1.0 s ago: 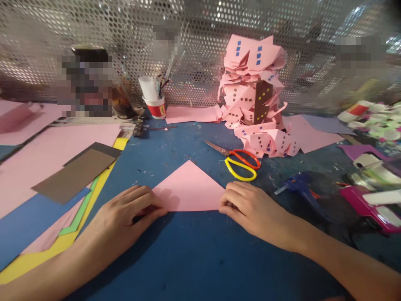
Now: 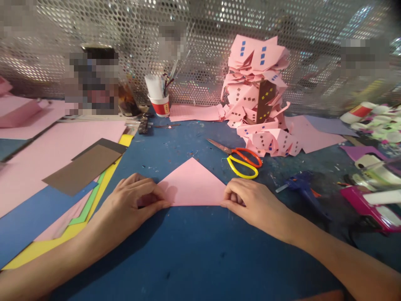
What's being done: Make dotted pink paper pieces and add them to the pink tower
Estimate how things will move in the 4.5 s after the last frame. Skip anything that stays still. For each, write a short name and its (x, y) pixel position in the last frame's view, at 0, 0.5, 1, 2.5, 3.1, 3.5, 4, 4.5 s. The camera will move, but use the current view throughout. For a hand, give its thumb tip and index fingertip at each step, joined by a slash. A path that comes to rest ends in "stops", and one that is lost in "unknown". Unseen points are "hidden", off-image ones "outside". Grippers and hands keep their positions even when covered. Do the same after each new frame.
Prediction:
left hand: (170, 202)/(163, 201) (166, 202)/(158, 201) (157, 203)/(154, 202) (153, 200)/(146, 201) (165, 206)/(160, 205) (168, 203)/(160, 205) (169, 203)/(165, 200) (166, 205)/(173, 201)

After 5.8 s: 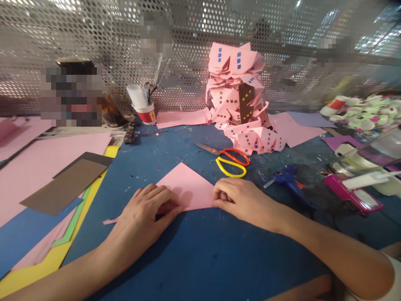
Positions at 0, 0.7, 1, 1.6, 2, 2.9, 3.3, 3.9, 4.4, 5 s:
left hand: (181, 207)/(177, 206) (174, 210)/(191, 208) (173, 213)/(193, 209) (173, 214)/(196, 210) (172, 214)/(197, 210) (172, 213)/(196, 211) (174, 214)/(196, 210) stops
right hand: (214, 202)/(218, 202) (215, 202)/(219, 202) (216, 202)/(220, 203) (217, 202)/(221, 202) (222, 201)/(223, 202) (238, 198)/(227, 200) (239, 198)/(223, 200) (215, 208)/(204, 210) (219, 208)/(211, 210) (215, 205)/(208, 202)

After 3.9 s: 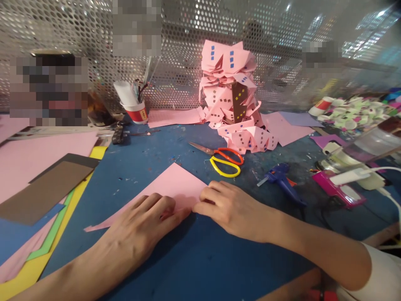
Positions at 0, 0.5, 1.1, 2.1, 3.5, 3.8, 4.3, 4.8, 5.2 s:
pink paper triangle: (176, 189) (176, 190) (176, 189) (178, 190) (182, 184) (183, 184) (182, 186) (180, 189) (178, 192)
left hand: (168, 216)/(190, 210) (169, 218)/(190, 211) (170, 218)/(190, 212) (166, 216)/(189, 212) (190, 204)/(189, 208) (187, 205)/(188, 208) (182, 207)/(185, 209) (174, 209)/(175, 212) (168, 210)/(170, 214)
right hand: (210, 209)/(199, 212) (213, 208)/(206, 211) (209, 205)/(202, 203) (232, 200)/(211, 202) (207, 204)/(207, 204) stops

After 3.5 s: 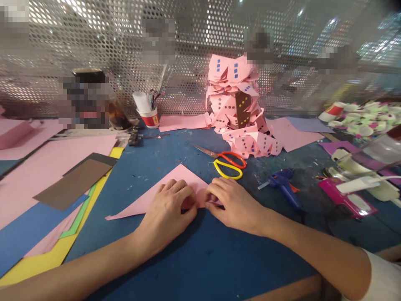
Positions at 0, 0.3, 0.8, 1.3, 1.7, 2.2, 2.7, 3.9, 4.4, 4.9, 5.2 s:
pink paper triangle: (186, 183) (187, 184) (186, 185) (184, 188) (182, 190) (182, 192) stops
left hand: (193, 202)/(192, 205) (190, 203)/(190, 206) (186, 205)/(188, 207) (178, 205)/(179, 209) (173, 206)/(174, 210) (168, 208)/(168, 213) (162, 208)/(162, 212) (152, 209)/(152, 212) (139, 211)/(141, 213) (133, 211)/(135, 212) (127, 211)/(130, 214)

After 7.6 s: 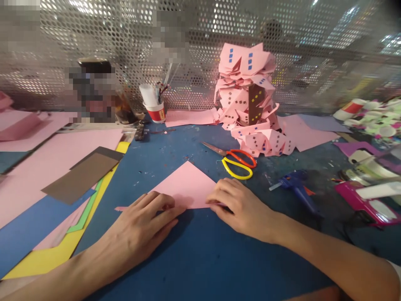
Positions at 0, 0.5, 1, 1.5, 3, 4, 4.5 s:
left hand: (172, 216)/(186, 210) (172, 219)/(189, 209) (167, 214)/(182, 207) (163, 216)/(176, 210) (163, 214)/(173, 211) (151, 212)/(154, 218) (147, 208)/(149, 213)
right hand: (216, 204)/(210, 204) (214, 210)/(207, 208) (220, 209)/(219, 209) (226, 205)/(224, 209) (223, 206)/(224, 211) (223, 208)/(224, 211) (229, 205)/(231, 210)

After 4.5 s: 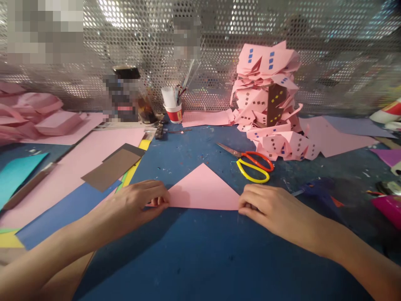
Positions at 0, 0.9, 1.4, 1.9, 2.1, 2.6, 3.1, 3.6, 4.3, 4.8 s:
left hand: (165, 202)/(166, 207) (167, 199)/(162, 202) (168, 200)/(161, 202) stops
right hand: (243, 208)/(245, 213) (246, 204)/(252, 209) (246, 202)/(252, 208) (246, 204)/(253, 209) (245, 204)/(251, 207) (247, 203)/(252, 209) (248, 203)/(251, 208) (252, 203)/(250, 208) (255, 203)/(250, 208) (258, 204)/(250, 208)

